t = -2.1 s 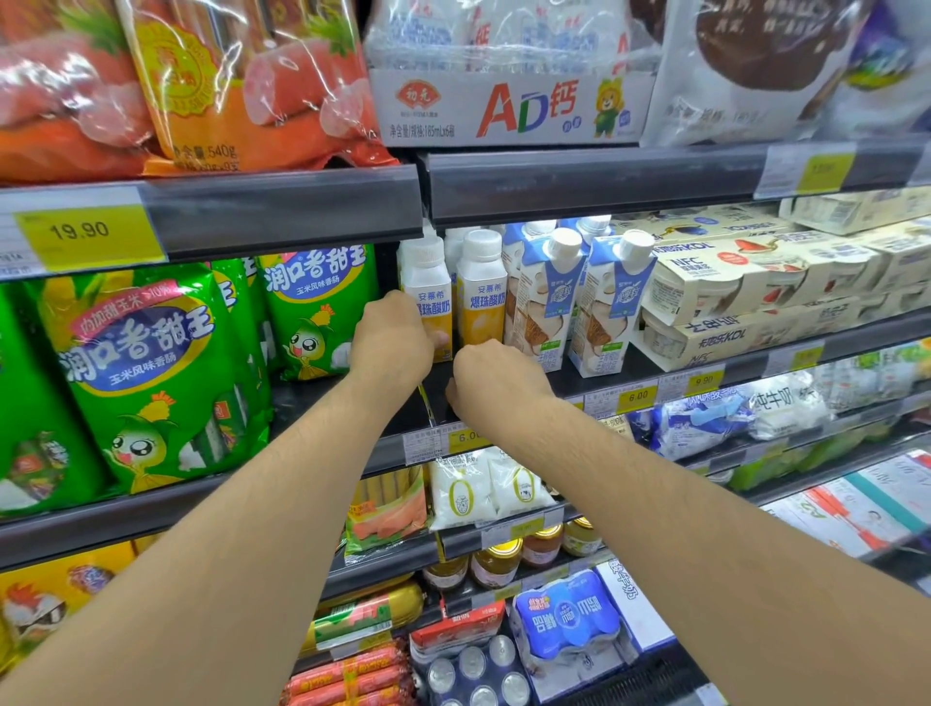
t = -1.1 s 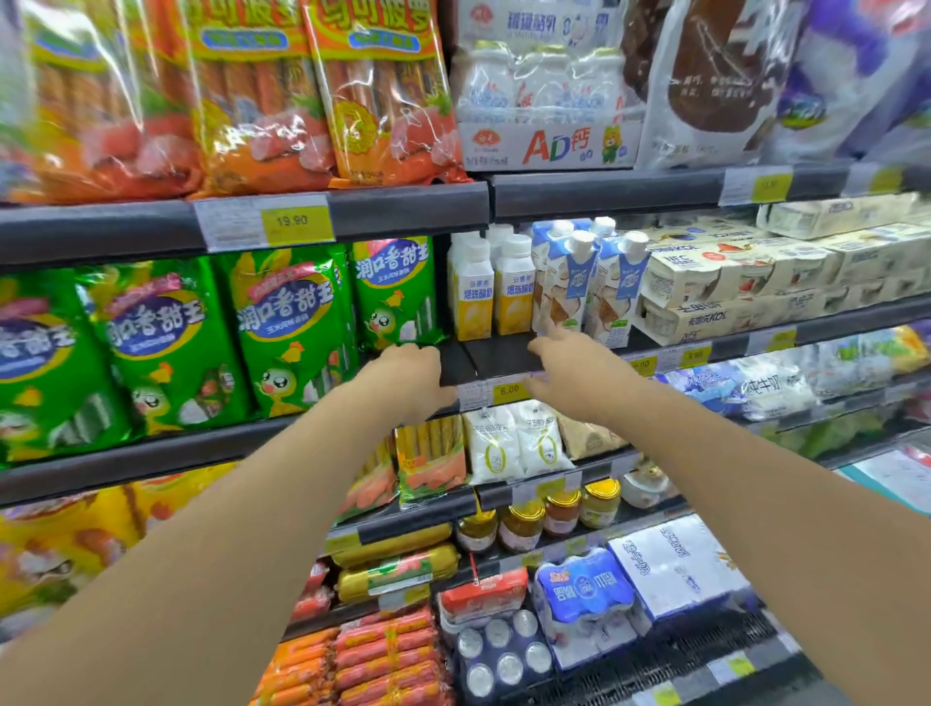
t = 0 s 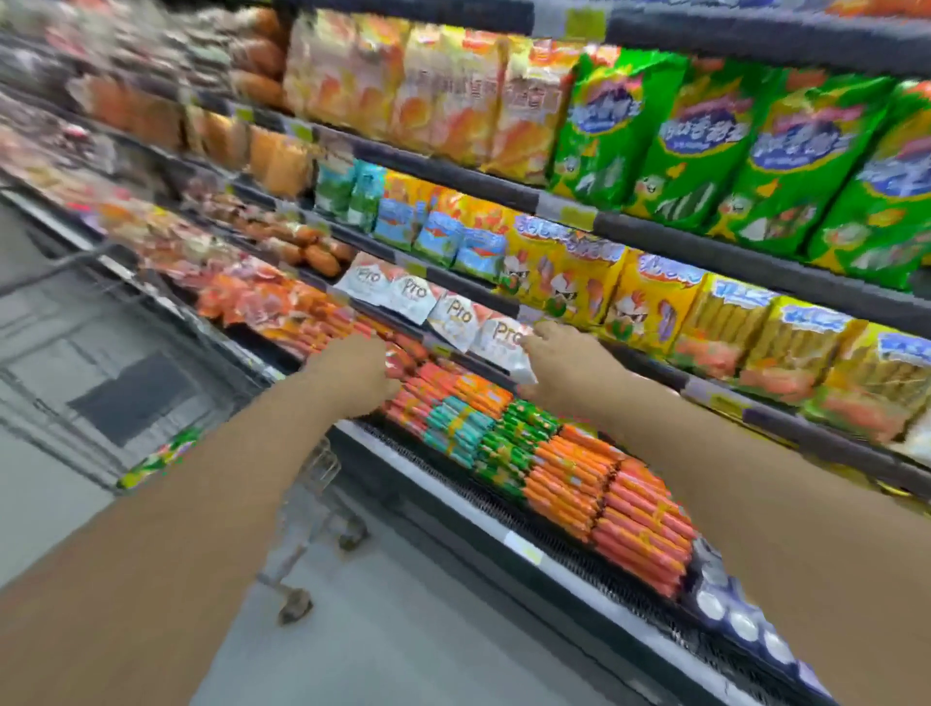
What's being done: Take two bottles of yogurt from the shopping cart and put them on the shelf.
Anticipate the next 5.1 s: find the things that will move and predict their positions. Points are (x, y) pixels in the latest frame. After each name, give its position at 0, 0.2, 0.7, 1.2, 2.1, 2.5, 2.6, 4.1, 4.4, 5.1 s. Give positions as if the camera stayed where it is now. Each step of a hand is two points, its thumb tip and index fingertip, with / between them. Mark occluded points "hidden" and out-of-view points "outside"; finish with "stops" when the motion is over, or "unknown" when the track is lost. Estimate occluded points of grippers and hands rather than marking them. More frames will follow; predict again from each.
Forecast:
white and yellow yogurt bottle: hidden (254, 457) (254, 457) (254, 457) (249, 455) (250, 457) (248, 457) (510, 353) (737, 458) outside
white and yellow yogurt bottle: hidden (275, 446) (275, 446) (275, 446) (270, 446) (275, 451) (274, 452) (575, 407) (846, 570) outside
left hand: (400, 384)/(372, 365) (240, 394)/(213, 379) (82, 401)/(36, 389) (163, 409)/(139, 421) (254, 447)/(247, 461) (258, 451)/(243, 465) (257, 450)/(246, 464) (510, 372)/(509, 353) (743, 487)/(733, 458) outside
right hand: (515, 385)/(527, 349) (346, 376)/(360, 342) (118, 389)/(142, 346) (186, 404)/(201, 384) (260, 448)/(271, 436) (257, 454)/(274, 436) (256, 455)/(275, 436) (530, 411)/(579, 401) (784, 568)/(877, 564) outside

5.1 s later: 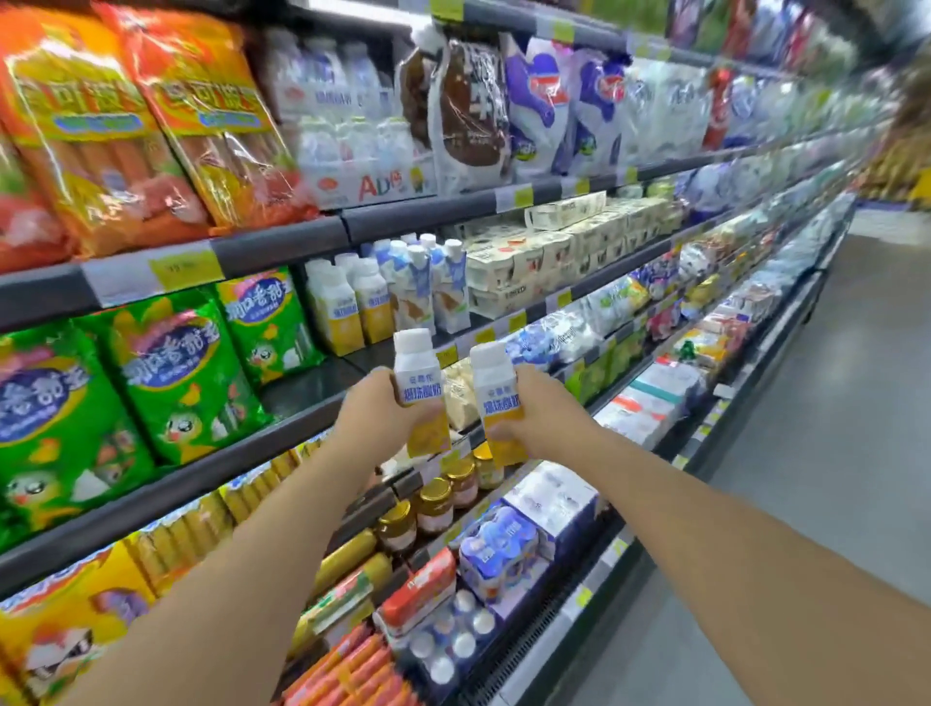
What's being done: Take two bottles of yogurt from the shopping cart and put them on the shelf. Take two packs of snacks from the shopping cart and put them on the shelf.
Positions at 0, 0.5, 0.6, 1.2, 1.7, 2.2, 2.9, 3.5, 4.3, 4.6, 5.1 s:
white and yellow yogurt bottle: (420, 390) (344, 331) (347, 329) (350, 323) (358, 320) (358, 319) (356, 322) (356, 322) (356, 322) hidden hidden
white and yellow yogurt bottle: (499, 402) (398, 318) (391, 319) (385, 314) (392, 315) (392, 314) (395, 314) (395, 314) (395, 314) hidden hidden
left hand: (441, 403)/(412, 393) (364, 333)/(326, 328) (368, 332)/(328, 326) (371, 335)/(337, 325) (377, 332)/(336, 321) (376, 331)/(336, 320) (373, 342)/(330, 342) (388, 403)/(351, 390) outside unknown
right hand: (488, 431)/(499, 395) (391, 338)/(401, 301) (388, 338)/(395, 307) (371, 307)/(396, 268) (383, 302)/(395, 258) (388, 304)/(391, 255) (405, 314)/(422, 284) (454, 387)/(464, 365) (284, 696)/(272, 618) outside unknown

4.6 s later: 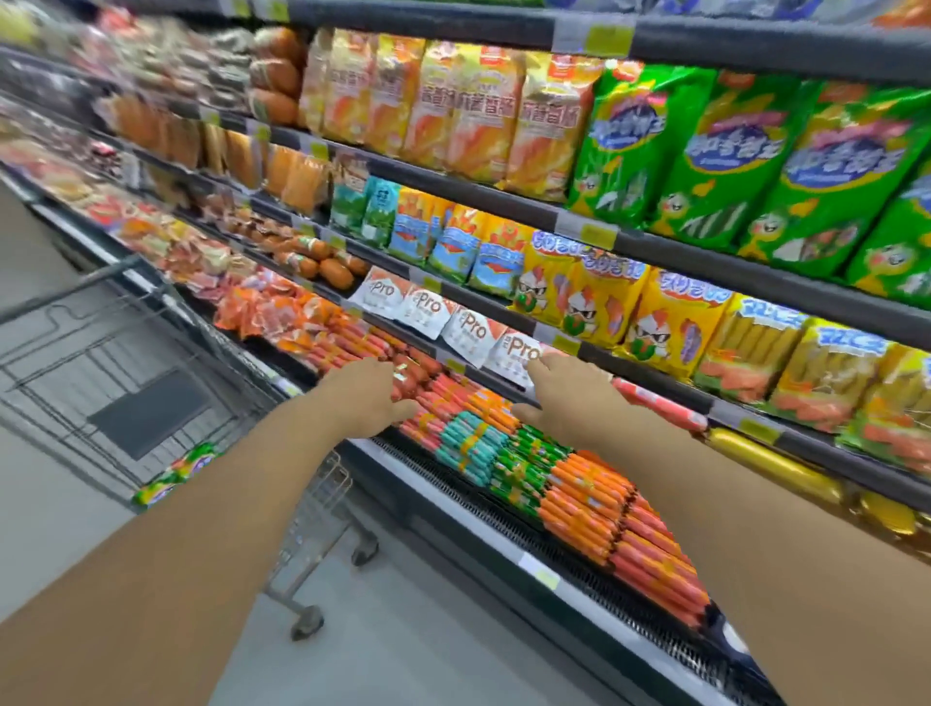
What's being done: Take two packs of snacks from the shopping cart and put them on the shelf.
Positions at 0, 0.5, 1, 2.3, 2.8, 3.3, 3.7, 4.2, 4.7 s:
green sausage snack pack: (157, 488) (157, 488) (157, 488) (159, 484) (177, 481) (190, 480) (197, 474) (163, 447) (110, 345)
green sausage snack pack: (195, 461) (195, 461) (195, 461) (209, 472) (221, 464) (225, 461) (238, 460) (214, 424) (207, 341)
left hand: (420, 404)/(389, 364) (173, 404)/(139, 413) (161, 420)/(140, 426) (183, 500)/(149, 497) (191, 495)/(157, 495) (204, 487)/(176, 503) (216, 476)/(204, 484) (178, 453)/(164, 462) (140, 357)/(116, 356)
right hand: (509, 407)/(529, 370) (255, 382)/(277, 355) (202, 387)/(212, 377) (211, 481)/(224, 460) (226, 472)/(239, 455) (227, 470)/(244, 451) (239, 470)/(253, 451) (224, 431)/(230, 412) (215, 352)/(234, 324)

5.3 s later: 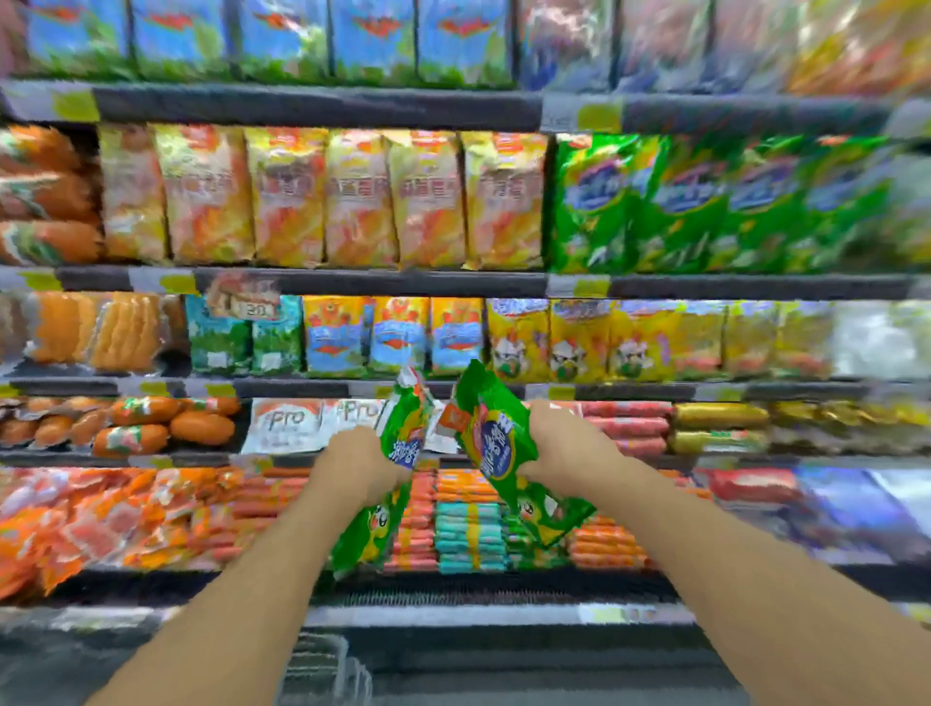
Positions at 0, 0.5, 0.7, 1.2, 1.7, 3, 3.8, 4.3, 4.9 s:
green sausage snack pack: (387, 473) (833, 432) (925, 411) (899, 321) (871, 328) (923, 291) (910, 203) (891, 211) (894, 212)
green sausage snack pack: (512, 454) outside outside outside (926, 222) (898, 197) hidden hidden hidden
left hand: (416, 471)/(377, 467) (835, 440)/(810, 430) (921, 420)/(900, 408) (906, 333)/(872, 320) (896, 341)/(840, 335) (929, 298)/(902, 295) (909, 227)/(870, 205) (900, 255)/(878, 245) outside
right hand: (521, 466)/(533, 423) outside outside outside (930, 230)/outside outside (883, 240)/(917, 222) (886, 262)/(915, 230) outside

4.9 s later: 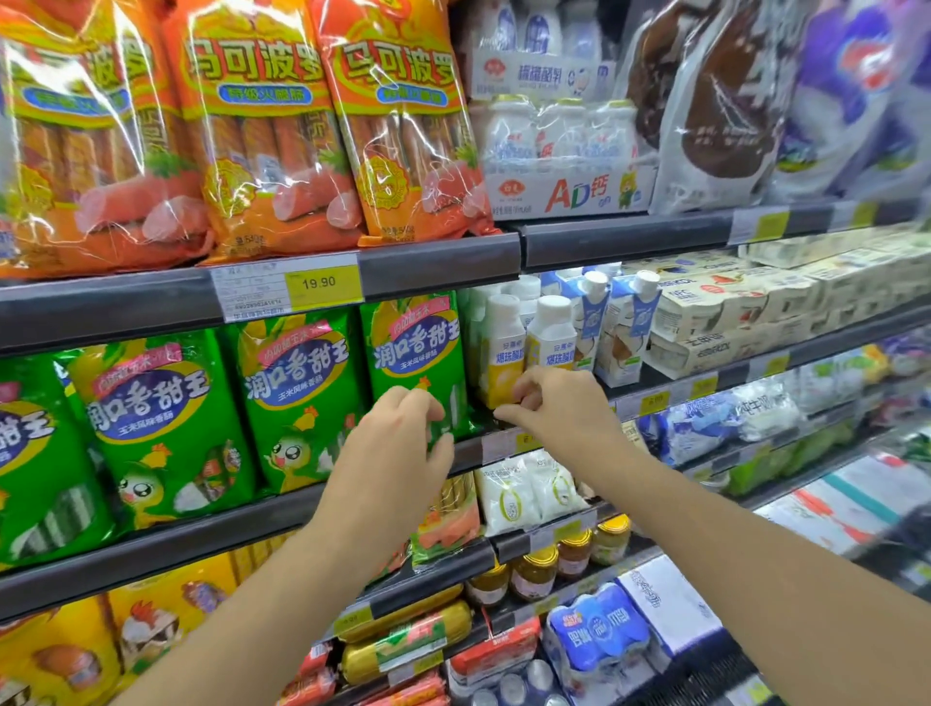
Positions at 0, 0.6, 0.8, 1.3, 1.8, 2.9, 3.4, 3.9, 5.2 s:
white and yellow yogurt bottle: (503, 349) (511, 352) (509, 351) (500, 349) (503, 348) (524, 348) stops
white and yellow yogurt bottle: (550, 338) (568, 347) (583, 344) (594, 341) (609, 337) (680, 300) (680, 300) (680, 300) hidden
blue and white drink carton: (586, 320) (586, 320) (586, 320) (586, 320) (586, 320) (586, 320) (588, 324) (568, 331) (566, 340)
left hand: (446, 424)/(442, 409) (529, 386)/(474, 348) (531, 384)/(494, 369) (526, 379)/(478, 359) (533, 387)/(483, 359) (550, 397)/(495, 361) (639, 342)/(613, 293) (600, 313)/(576, 288) (591, 316)/(571, 290)
right hand: (495, 409)/(515, 393) (546, 397)/(577, 393) (550, 399)/(590, 394) (546, 398)/(576, 391) (545, 397)/(576, 388) (588, 395)/(621, 404) (622, 383)/(649, 388) (618, 380)/(640, 378) (622, 374)/(638, 373)

